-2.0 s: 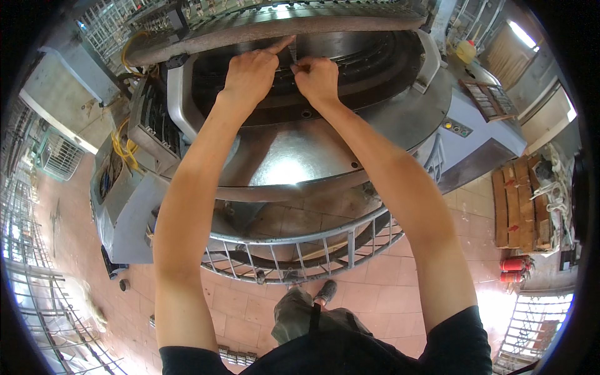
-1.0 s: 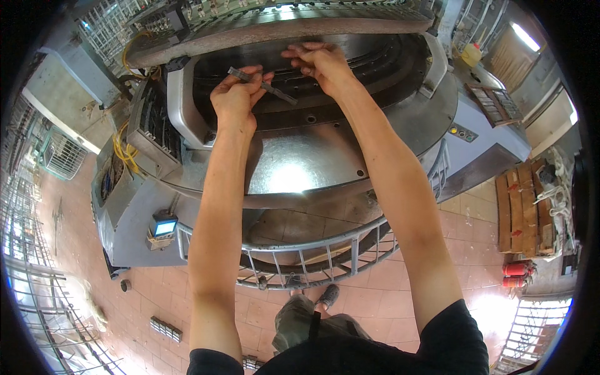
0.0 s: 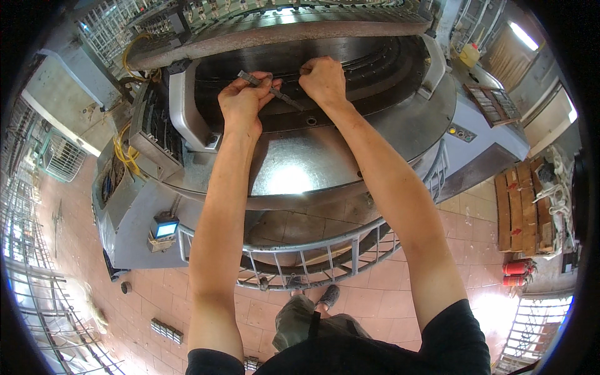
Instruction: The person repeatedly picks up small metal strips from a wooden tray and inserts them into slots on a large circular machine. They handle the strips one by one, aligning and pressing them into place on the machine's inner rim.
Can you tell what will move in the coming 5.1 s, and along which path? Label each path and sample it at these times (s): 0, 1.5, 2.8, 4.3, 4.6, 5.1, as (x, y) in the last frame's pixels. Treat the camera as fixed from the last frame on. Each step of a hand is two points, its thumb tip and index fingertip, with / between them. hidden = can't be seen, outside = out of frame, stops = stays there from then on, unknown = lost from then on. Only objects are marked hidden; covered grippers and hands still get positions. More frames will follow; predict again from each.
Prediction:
bunch of thin metal strips: (271, 90) (273, 91) (275, 91) (281, 88) (298, 82) (301, 88)
left hand: (268, 81)/(266, 73) (269, 82)/(266, 76) (271, 82)/(268, 76) (276, 81)/(272, 74) (293, 74)/(287, 69) (294, 73)/(293, 72)
right hand: (306, 76)/(303, 71) (303, 62)/(303, 58) (303, 43)/(302, 45) (283, 86)/(287, 82) (299, 90)/(305, 92) (318, 80)/(317, 86)

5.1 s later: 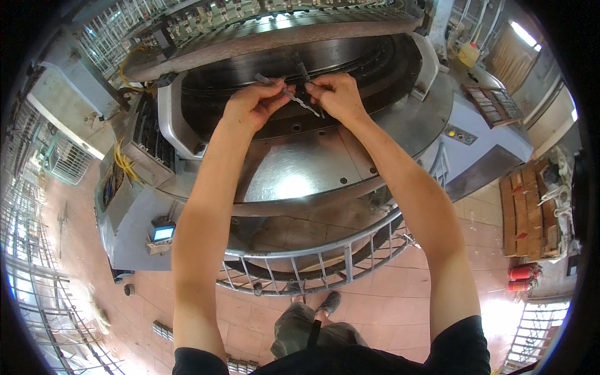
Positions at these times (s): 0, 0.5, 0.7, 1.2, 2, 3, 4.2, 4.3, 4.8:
left hand: (281, 80)/(280, 79) (273, 103)/(285, 95) (276, 103)/(287, 94) (275, 104)/(286, 94) (277, 103)/(288, 94) (278, 103)/(288, 95) (278, 104)/(289, 95) (278, 103)/(289, 95) (271, 101)/(286, 91)

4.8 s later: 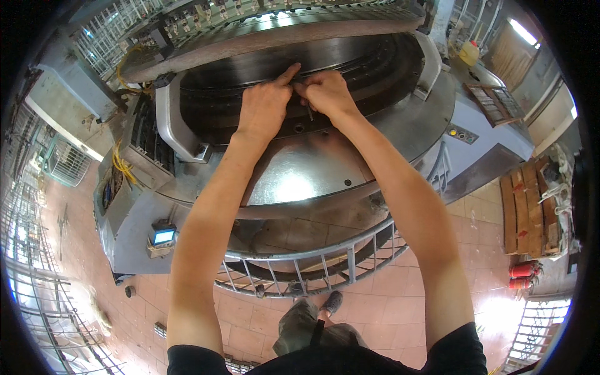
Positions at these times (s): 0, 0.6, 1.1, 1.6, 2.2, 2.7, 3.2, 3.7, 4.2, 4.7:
bunch of thin metal strips: hidden hidden hidden hidden hidden (250, 71) (289, 85) (312, 73) (308, 70) (309, 68)
thin metal strips: (305, 94) (306, 92) (306, 96) (301, 79) hidden hidden hidden hidden hidden hidden
left hand: (272, 101)/(287, 91) (274, 101)/(285, 98) (274, 93)/(295, 74) (274, 87)/(295, 61) (271, 85)/(281, 67) (259, 74)/(257, 66) (280, 75)/(276, 69) (296, 84)/(296, 76) (296, 94)/(304, 84) (296, 92)/(303, 82)
right hand: (299, 88)/(301, 97) (309, 99)/(314, 108) (312, 106)/(310, 103) (307, 92)/(306, 91) (295, 60)/(310, 66) (290, 52)/(281, 45) (288, 82)/(293, 85) (313, 83)/(314, 86) (314, 80)/(313, 77) (315, 80)/(314, 77)

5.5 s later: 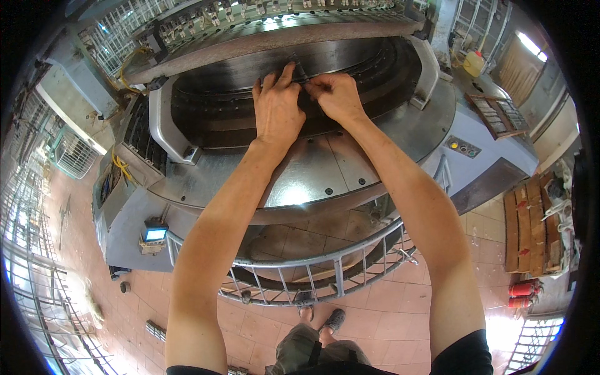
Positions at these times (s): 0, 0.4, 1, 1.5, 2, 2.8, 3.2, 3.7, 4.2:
bunch of thin metal strips: (303, 75) (303, 74) (304, 75) (304, 75) (304, 75) (299, 84) (303, 96) (303, 90) (300, 74)
left hand: (289, 99)/(296, 90) (291, 103)/(296, 92) (291, 105)/(296, 93) (290, 104)/(296, 94) (292, 107)/(296, 96) (285, 101)/(286, 98) (286, 99)/(294, 82) (286, 94)/(297, 71) (281, 89)/(287, 75)
right hand: (309, 87)/(309, 84) (309, 87)/(309, 84) (308, 87)/(309, 85) (309, 87)/(310, 84) (309, 85)/(310, 84) (306, 97)/(309, 102) (314, 110)/(313, 114) (313, 102)/(310, 102) (307, 91)/(303, 87)

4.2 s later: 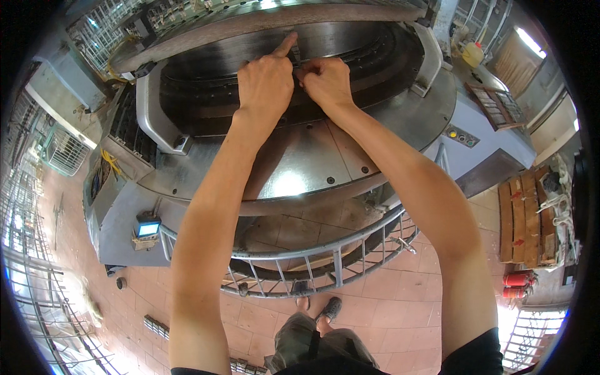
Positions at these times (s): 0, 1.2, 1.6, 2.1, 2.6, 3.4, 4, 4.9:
left hand: (276, 73)/(283, 59) (268, 74)/(272, 76) (255, 76)/(260, 78) (247, 80)/(246, 84) (269, 74)/(274, 74) (521, 139)/(509, 124) (487, 108)/(485, 102) (483, 103)/(480, 93)
right hand: (304, 75)/(300, 72) (286, 38)/(276, 37) (288, 37)/(280, 37) (264, 57)/(255, 55) (407, 100)/(399, 96) (519, 137)/(517, 129) (485, 103)/(483, 103) (489, 103)/(486, 100)

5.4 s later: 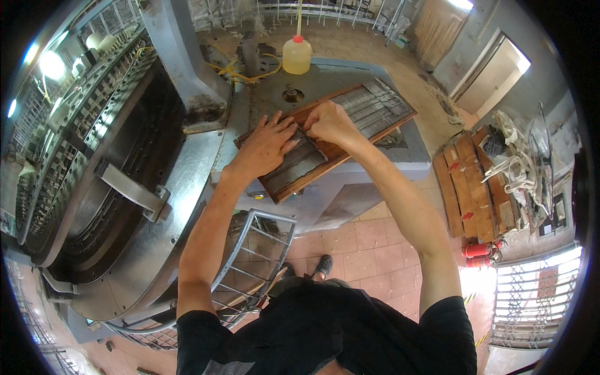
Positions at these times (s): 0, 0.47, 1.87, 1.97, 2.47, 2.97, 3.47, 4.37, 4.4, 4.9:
bunch of thin metal strips: (312, 142) (309, 135) hidden hidden (303, 141) (304, 142) (306, 142) (309, 137) (308, 135) (304, 115)
left hand: (291, 142)/(292, 127) (286, 112)/(277, 103) (285, 115)/(278, 104) (282, 116)/(274, 104) (279, 117)/(273, 107) (279, 119)/(273, 109) (277, 119)/(270, 109) (285, 118)/(279, 111) (287, 117)/(282, 110) (299, 98)/(293, 77)
right hand: (311, 130)/(309, 127) (311, 121)/(306, 118) (316, 130)/(311, 120) (318, 126)/(313, 119) (313, 135)/(312, 131) (311, 134)/(310, 131) (311, 133)/(308, 131) (308, 132)/(310, 129) (308, 131)/(310, 128) (316, 111)/(316, 105)

